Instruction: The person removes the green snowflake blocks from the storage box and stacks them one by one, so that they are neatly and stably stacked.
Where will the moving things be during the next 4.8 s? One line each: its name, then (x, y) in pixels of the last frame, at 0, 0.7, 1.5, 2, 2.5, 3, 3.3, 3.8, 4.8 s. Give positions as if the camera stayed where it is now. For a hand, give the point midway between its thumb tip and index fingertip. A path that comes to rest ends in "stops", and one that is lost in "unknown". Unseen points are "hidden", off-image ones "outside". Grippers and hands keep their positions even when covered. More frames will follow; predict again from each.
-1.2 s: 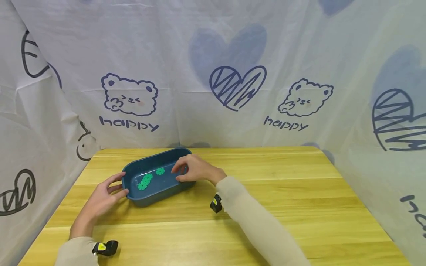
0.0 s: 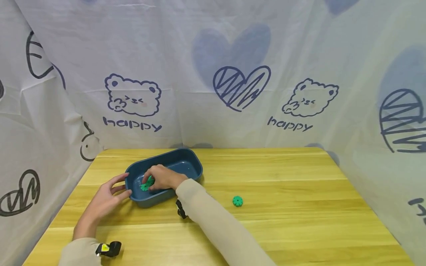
green snowflake block: (144, 188) (146, 192) (152, 190) (155, 189) (159, 182) (173, 171) (187, 172) (211, 177) (237, 193)
right hand: (148, 184) (148, 188) (152, 186) (156, 186) (160, 179) (174, 170) (187, 170) (210, 176) (234, 190)

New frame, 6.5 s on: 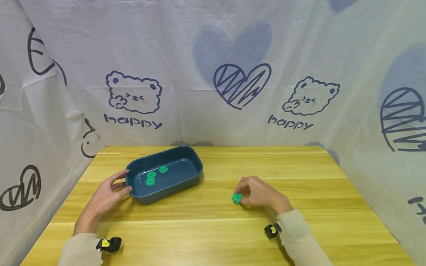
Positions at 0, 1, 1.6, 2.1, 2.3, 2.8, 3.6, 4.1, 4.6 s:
green snowflake block: (150, 181) (150, 181) (150, 181) (150, 181) (150, 181) (150, 181) (151, 184) (148, 189) (146, 191)
right hand: (234, 196) (234, 196) (221, 182) (183, 173) (171, 173) (158, 176) (153, 181) (150, 184) (147, 188)

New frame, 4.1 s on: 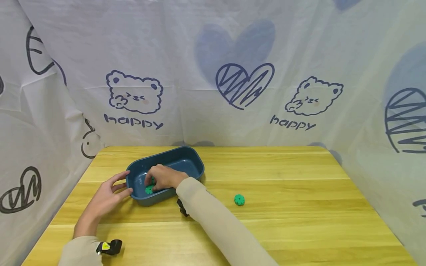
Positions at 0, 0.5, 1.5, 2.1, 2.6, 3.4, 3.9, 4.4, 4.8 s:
green snowflake block: (149, 190) (147, 193) (150, 190) (157, 188) (165, 178) (207, 179) (235, 183) (239, 191) (239, 195)
right hand: (151, 185) (148, 189) (150, 188) (157, 185) (165, 177) (204, 178) (231, 182) (234, 189) (236, 193)

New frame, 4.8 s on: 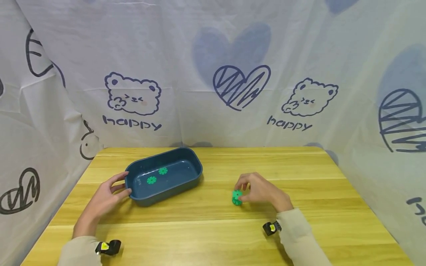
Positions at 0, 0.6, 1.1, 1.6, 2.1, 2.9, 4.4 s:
right hand: (234, 193) (234, 196) (233, 196) (233, 196) (234, 197) (231, 195) (167, 175)

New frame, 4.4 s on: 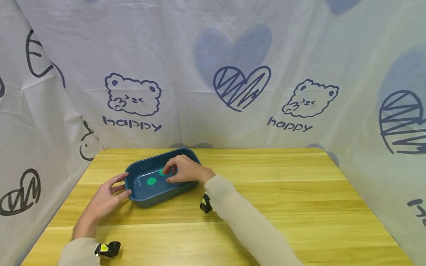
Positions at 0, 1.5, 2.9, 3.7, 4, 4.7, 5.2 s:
green snowflake block: (151, 181) (153, 185) (171, 174) (202, 175) (215, 177) (232, 187) (236, 194)
right hand: (167, 176) (154, 182) (171, 171) (201, 174) (213, 176) (229, 185) (233, 192)

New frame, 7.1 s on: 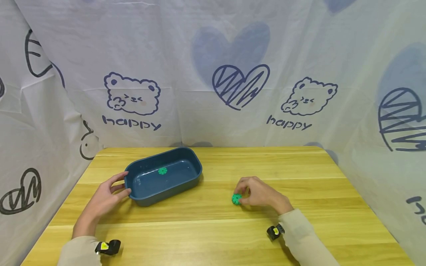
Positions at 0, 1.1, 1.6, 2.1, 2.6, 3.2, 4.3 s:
green snowflake block: (162, 171) (162, 171) (162, 171) (162, 171) (163, 172) (164, 177) (182, 174)
right hand: (233, 196) (219, 181) (189, 171) (169, 169) (163, 172) (164, 173) (182, 173)

